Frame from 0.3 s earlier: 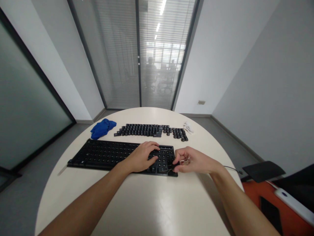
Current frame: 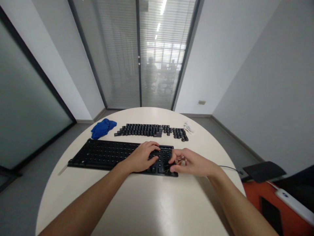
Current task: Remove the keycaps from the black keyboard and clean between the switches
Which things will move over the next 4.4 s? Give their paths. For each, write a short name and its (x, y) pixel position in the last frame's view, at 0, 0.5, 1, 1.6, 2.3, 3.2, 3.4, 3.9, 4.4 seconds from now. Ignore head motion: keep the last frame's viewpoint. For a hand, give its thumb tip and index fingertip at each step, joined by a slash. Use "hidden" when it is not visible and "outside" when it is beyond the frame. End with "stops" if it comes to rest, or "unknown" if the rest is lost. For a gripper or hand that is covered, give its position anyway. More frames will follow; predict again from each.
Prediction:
wire keycap puller: (177, 163) (170, 164) (170, 163) (167, 162) (176, 157) (171, 150) (171, 150) (171, 148) (172, 151)
wide black keycap: (163, 171) (163, 171) (163, 171) (162, 172) (167, 168) (160, 150) stops
left hand: (157, 157)/(161, 151) (157, 157)/(161, 152) (157, 157)/(161, 152) (158, 158)/(162, 152) (162, 172)/(167, 159) (157, 153)/(158, 149) (158, 154)/(159, 148) (158, 155)/(161, 149) (158, 151)/(161, 145)
right hand: (171, 171)/(172, 166) (163, 173)/(164, 168) (166, 167)/(164, 169) (163, 168)/(166, 171) (171, 161)/(173, 164) (164, 151)/(161, 147) (164, 151)/(161, 148) (165, 151)/(162, 149) (163, 154)/(162, 153)

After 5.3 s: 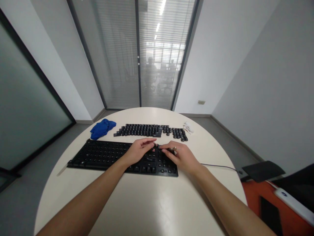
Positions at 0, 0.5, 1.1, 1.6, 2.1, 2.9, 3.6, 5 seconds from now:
wire keycap puller: (170, 150) (163, 153) (180, 138) (179, 138) (178, 138) (166, 152) (158, 164) (167, 146)
wide black keycap: (156, 147) (156, 151) (176, 141) stops
small black keycap: (153, 170) (153, 170) (153, 170) (153, 170) (153, 170) (153, 170) (153, 170) (156, 151)
left hand: (155, 145)/(157, 141) (157, 147)/(156, 140) (156, 146)/(156, 140) (157, 148)/(157, 141) (156, 148)/(157, 141) (147, 158)/(149, 145) (147, 158)/(150, 146) (154, 154)/(156, 149)
right hand: (164, 151)/(158, 148) (160, 154)/(156, 149) (181, 142)/(180, 141) (182, 142)/(181, 139) (181, 142)/(180, 139) (163, 153)/(160, 154) (153, 168)/(151, 167) (161, 148)/(159, 154)

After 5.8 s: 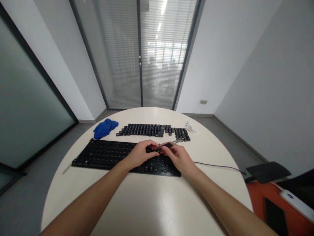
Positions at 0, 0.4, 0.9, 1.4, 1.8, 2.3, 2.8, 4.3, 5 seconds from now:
wire keycap puller: (168, 145) (169, 143) (169, 143) (169, 143) (176, 142) (166, 148) (175, 142) (177, 138) (176, 139)
small black keycap: (158, 150) (160, 149) (161, 151) (158, 150) (157, 150) (158, 150) (168, 140) (173, 137) (172, 140)
left hand: (159, 154)/(160, 149) (160, 152)/(160, 149) (160, 152)/(162, 150) (163, 157)/(164, 154) (161, 153)/(158, 148) (162, 155)/(157, 149) (160, 157)/(159, 149) (150, 176)/(152, 169) (150, 177)/(152, 169)
right hand: (163, 148)/(159, 149) (164, 145)/(160, 144) (164, 145)/(159, 144) (164, 146)/(159, 146) (171, 141)/(169, 145) (162, 151)/(159, 149) (170, 142)/(169, 140) (175, 139)/(175, 135) (172, 139)/(174, 142)

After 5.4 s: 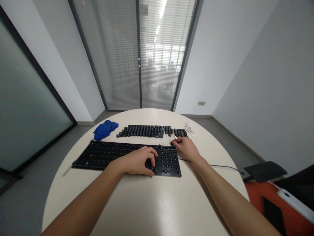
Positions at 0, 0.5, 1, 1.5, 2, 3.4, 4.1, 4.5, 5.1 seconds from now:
wire keycap puller: (177, 139) (179, 140) (179, 141) (178, 141) (176, 139) (165, 156) (158, 162) (157, 160) (164, 150)
small black keycap: (152, 169) (152, 169) (152, 169) (152, 169) (152, 169) (152, 169) (152, 169) (153, 169) (155, 158)
left hand: (152, 176)/(153, 169) (152, 177)/(153, 169) (152, 176)/(153, 169) (152, 177)/(153, 169) (152, 177)/(153, 169) (147, 173)/(148, 168) (146, 173)/(144, 166) (146, 173)/(145, 165) (155, 165)/(153, 159)

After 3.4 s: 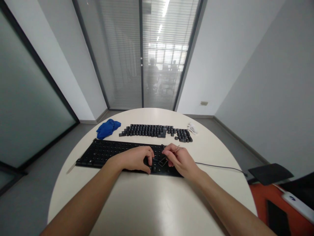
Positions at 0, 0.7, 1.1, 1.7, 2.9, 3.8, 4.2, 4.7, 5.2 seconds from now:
wire keycap puller: (168, 156) (162, 163) (160, 160) (168, 150) (172, 143) (172, 144) (172, 144) (178, 143) (170, 151)
small black keycap: (154, 169) (154, 169) (156, 169) (157, 158) (161, 151) stops
left hand: (150, 173)/(151, 168) (149, 172)/(146, 165) (149, 173)/(148, 165) (158, 165)/(156, 159) (160, 156)/(162, 150) (160, 153)/(164, 149) (161, 154)/(165, 152) (160, 153)/(161, 149) (160, 152)/(160, 149)
right hand: (164, 150)/(164, 154) (153, 167)/(155, 168) (157, 163)/(155, 163) (163, 152)/(158, 153) (167, 145)/(164, 146) (167, 144)/(163, 145) (166, 145)/(163, 146) (175, 140)/(170, 143) (163, 152)/(160, 148)

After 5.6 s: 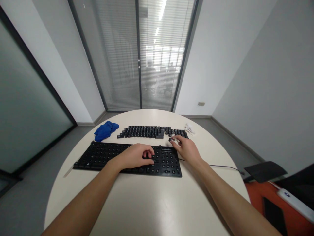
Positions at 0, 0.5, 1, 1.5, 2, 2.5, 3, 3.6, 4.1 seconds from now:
wire keycap puller: (176, 142) (173, 138) (173, 137) (174, 135) (160, 156) (154, 161) (153, 158) (161, 145) (164, 143)
small black keycap: (147, 170) (147, 170) (147, 170) (147, 170) (147, 170) (147, 170) (149, 169) (152, 156) (155, 152)
left hand: (153, 163)/(153, 157) (147, 174)/(151, 164) (147, 175)/(150, 166) (145, 175)/(149, 167) (141, 175)/(146, 164) (141, 175)/(144, 165) (145, 174)/(146, 165) (153, 161)/(152, 158) (155, 156)/(156, 151)
right hand: (172, 142)/(171, 139) (172, 139)/(172, 137) (172, 139)/(172, 137) (173, 135)/(172, 136) (153, 154)/(157, 156) (147, 166)/(149, 165) (149, 164)/(149, 165) (156, 148)/(154, 150) (160, 144)/(159, 147)

